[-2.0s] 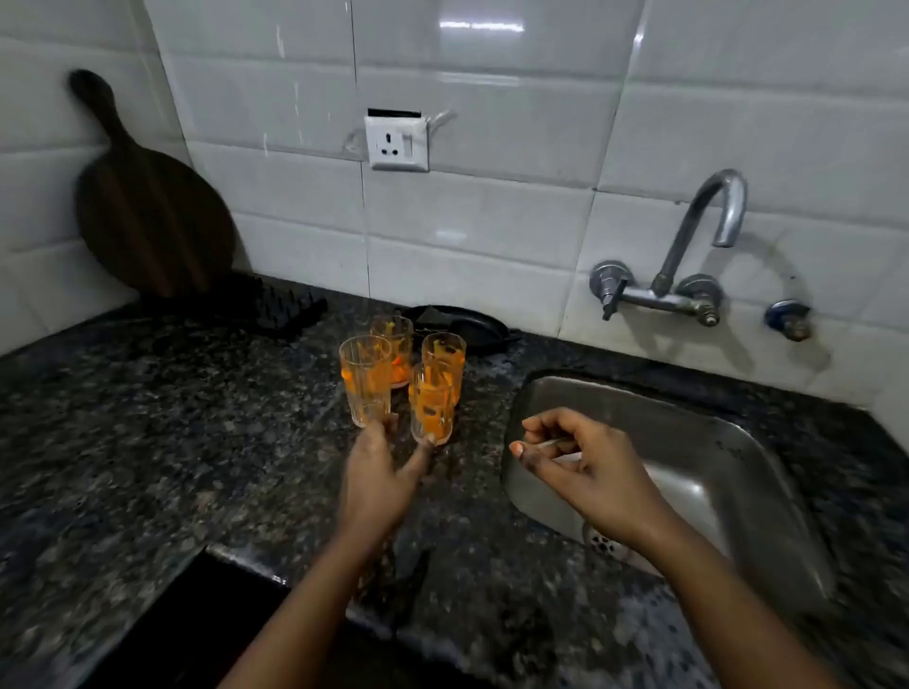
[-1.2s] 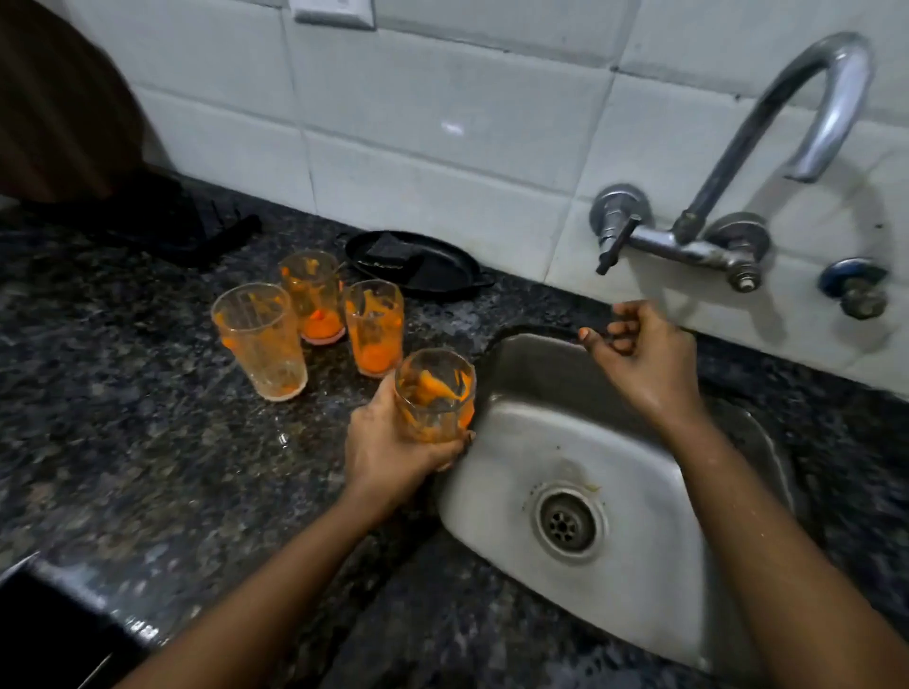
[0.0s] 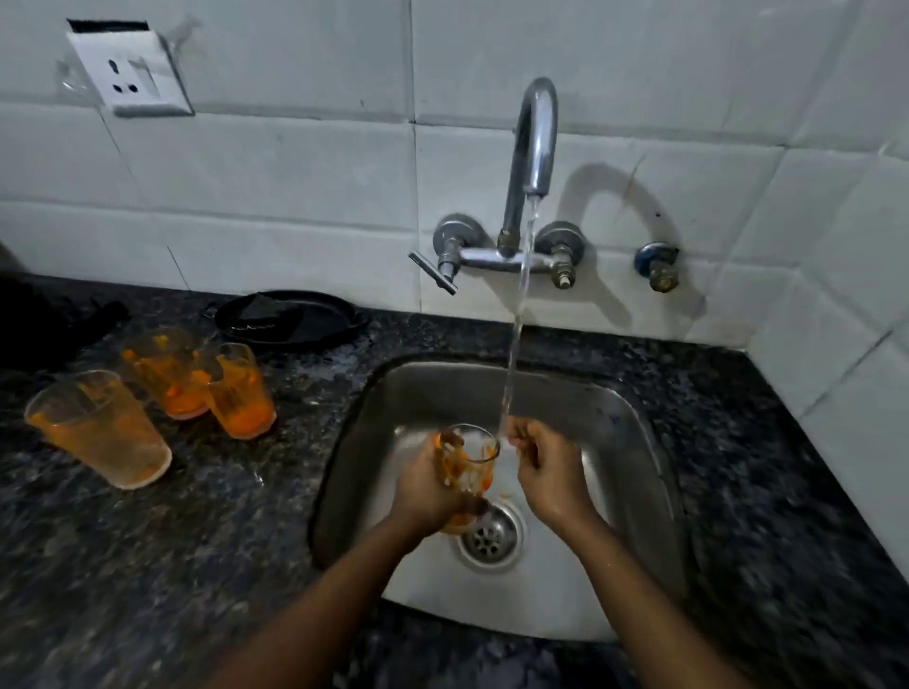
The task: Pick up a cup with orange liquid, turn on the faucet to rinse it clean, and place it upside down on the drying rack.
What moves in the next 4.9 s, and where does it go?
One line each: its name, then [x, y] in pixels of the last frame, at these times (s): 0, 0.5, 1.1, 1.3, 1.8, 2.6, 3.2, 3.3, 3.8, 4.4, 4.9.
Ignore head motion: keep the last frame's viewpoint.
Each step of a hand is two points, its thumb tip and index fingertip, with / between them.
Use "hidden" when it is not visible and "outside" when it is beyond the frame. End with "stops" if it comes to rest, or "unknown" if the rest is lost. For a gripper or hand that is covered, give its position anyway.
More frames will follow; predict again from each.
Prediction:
small clear glass: [466, 476] [510, 469] [510, 458] [516, 450] [530, 397] [508, 385] [517, 393] [518, 390] [525, 379] [522, 375] [522, 367]
left hand: [492, 505]/[461, 446] [533, 511]/[513, 449] [469, 424]/[496, 441] [488, 425]/[507, 436] [528, 455]/[544, 418] [497, 334]/[511, 362] [511, 339]/[505, 356] [515, 337]/[506, 355] [539, 391]/[538, 384] [520, 404]/[541, 367] [532, 409]/[543, 355]
right hand: [529, 452]/[510, 433] [493, 529]/[511, 479] [536, 466]/[526, 432] [546, 454]/[527, 416] [524, 431]/[535, 379] [521, 427]/[513, 357] [497, 427]/[506, 405] [505, 420]/[508, 412] [517, 418]/[524, 372] [530, 379]/[527, 339] [539, 378]/[531, 326]

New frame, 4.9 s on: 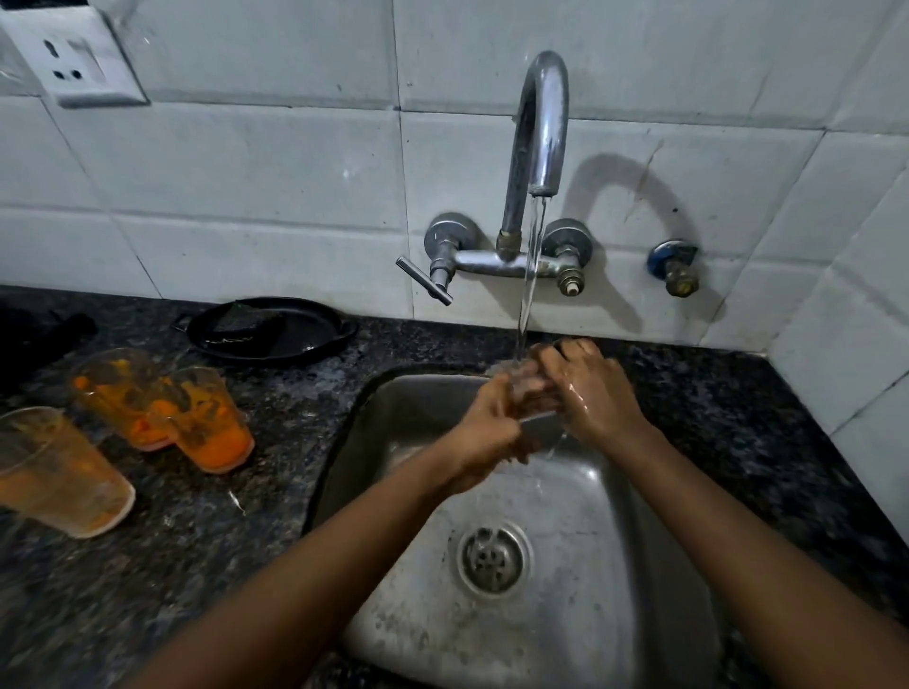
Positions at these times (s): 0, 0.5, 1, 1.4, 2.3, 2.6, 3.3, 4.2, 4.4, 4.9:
left hand: [541, 440]/[551, 374] [542, 427]/[562, 401] [519, 336]/[519, 363] [530, 332]/[526, 358] [535, 329]/[528, 361] [525, 329]/[519, 361] [530, 446]/[551, 397] [525, 417]/[533, 367] [553, 415]/[571, 366] [540, 355]/[548, 382]
right hand: [545, 398]/[536, 340] [526, 425]/[530, 363] [503, 451]/[530, 370] [517, 440]/[542, 355] [512, 444]/[542, 378] [509, 441]/[518, 398] [529, 396]/[532, 354] [555, 375]/[535, 323] [541, 391]/[530, 328] [538, 424]/[560, 364]

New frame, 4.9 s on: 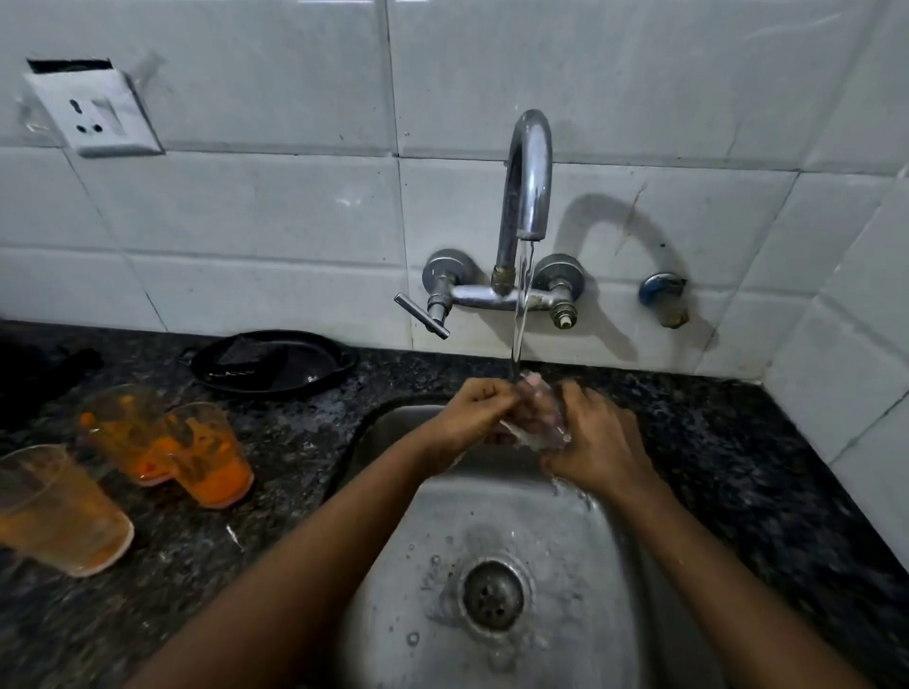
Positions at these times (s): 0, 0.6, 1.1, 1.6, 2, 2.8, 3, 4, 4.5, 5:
small clear glass: [537, 412] [528, 419] [525, 435] [515, 429] [523, 428] [477, 418] [483, 404] outside outside outside
metal faucet lever handle: [422, 315] [422, 315] [422, 315] [422, 315] [422, 315] [439, 307] [424, 316] stops
left hand: [534, 388]/[542, 415] [504, 336]/[506, 377] [525, 363]/[512, 397] [517, 377]/[503, 397] [518, 347]/[514, 385] [436, 328]/[423, 286] [423, 353]/[416, 295] outside outside outside
right hand: [534, 457]/[555, 396] [513, 451]/[510, 450] [501, 472]/[503, 450] [498, 472]/[497, 436] [498, 465]/[501, 440] [489, 436]/[495, 389] [466, 430]/[492, 364] outside outside outside

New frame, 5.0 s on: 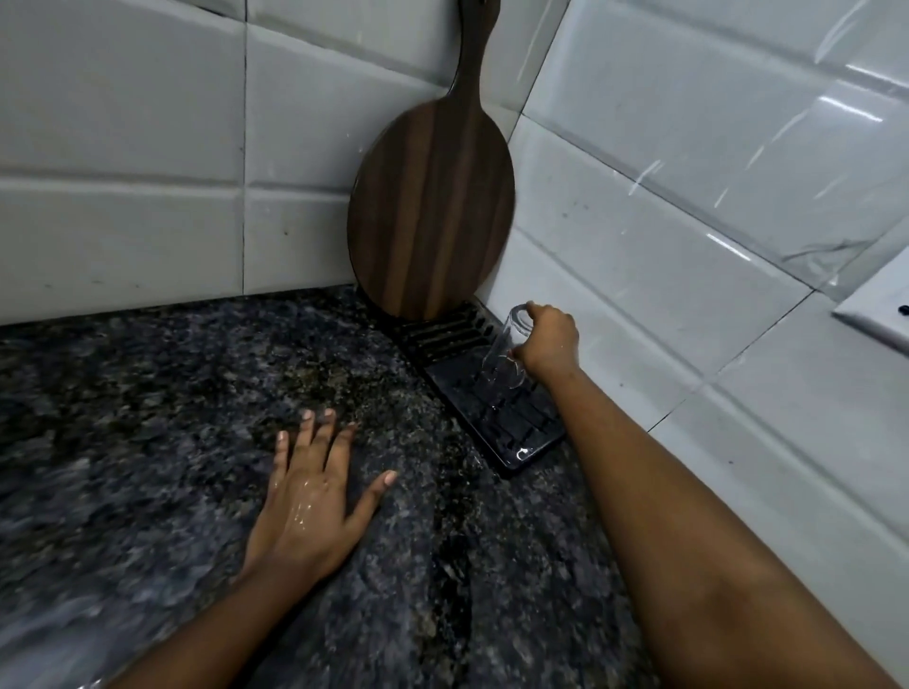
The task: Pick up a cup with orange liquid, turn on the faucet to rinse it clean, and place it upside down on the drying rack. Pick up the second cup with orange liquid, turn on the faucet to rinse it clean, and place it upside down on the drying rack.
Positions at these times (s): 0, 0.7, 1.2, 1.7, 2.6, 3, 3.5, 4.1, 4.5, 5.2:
left hand: [388, 477]/[349, 412] [394, 503]/[384, 489] outside outside outside unknown
right hand: [522, 343]/[525, 313] [689, 526]/[696, 478] outside outside outside outside outside outside outside outside

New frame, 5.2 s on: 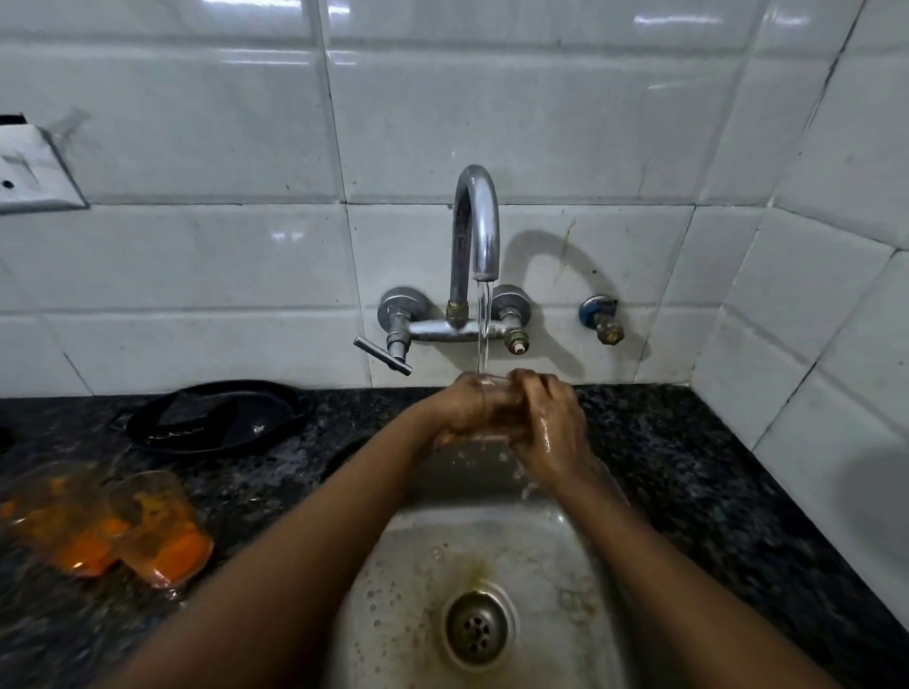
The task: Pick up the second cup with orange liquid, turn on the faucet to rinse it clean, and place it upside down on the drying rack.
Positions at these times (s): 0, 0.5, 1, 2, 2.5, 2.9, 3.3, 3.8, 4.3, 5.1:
tall ribbed clear glass: [497, 406] [494, 425] [516, 419] [493, 450] [503, 435] [516, 418] [501, 413] [513, 415] [504, 412] [485, 425]
left hand: [532, 403]/[542, 405] [520, 443]/[527, 434] [505, 380]/[514, 410] [492, 361]/[474, 390] [442, 390]/[478, 441] [501, 440]/[507, 396] [456, 426]/[521, 416] [489, 420]/[519, 412] [510, 432]/[523, 430] [485, 340]/[492, 373]
right hand: [509, 430]/[514, 373] [499, 452]/[500, 385] [513, 474]/[538, 410] [478, 483]/[461, 479] [557, 458]/[533, 412] [534, 442]/[539, 395] [520, 430]/[515, 372] [532, 445]/[529, 387] [502, 443]/[507, 381] [468, 474]/[497, 354]

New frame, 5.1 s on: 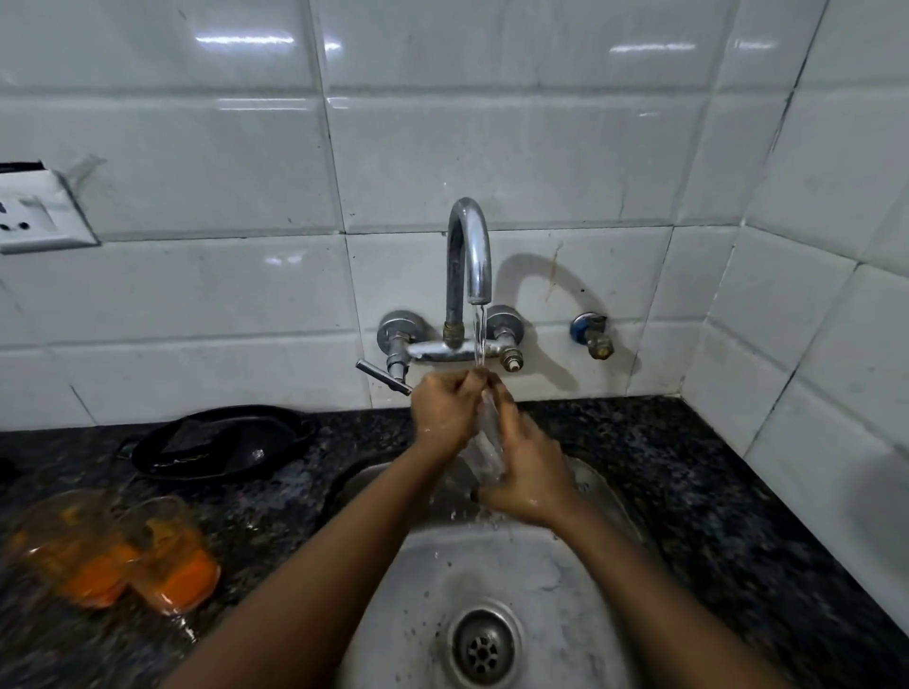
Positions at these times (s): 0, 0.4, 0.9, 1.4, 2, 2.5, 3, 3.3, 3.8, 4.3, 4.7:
tall ribbed clear glass: [484, 440] [476, 446] [487, 471] [488, 475] [486, 450] [454, 429] [450, 481] [422, 505] outside outside outside
left hand: [481, 359]/[489, 390] [485, 367]/[483, 403] [487, 401]/[488, 425] [493, 388]/[482, 430] [395, 363]/[378, 379] [392, 387]/[373, 383] [422, 504]/[444, 531] [368, 519]/[390, 538] outside outside outside
right hand: [470, 489]/[493, 371] [459, 489]/[489, 375] [474, 529]/[493, 434] [469, 530]/[497, 466] [471, 511]/[487, 426] [469, 473]/[468, 400] [424, 492]/[439, 420] [403, 525]/[397, 436] outside outside outside

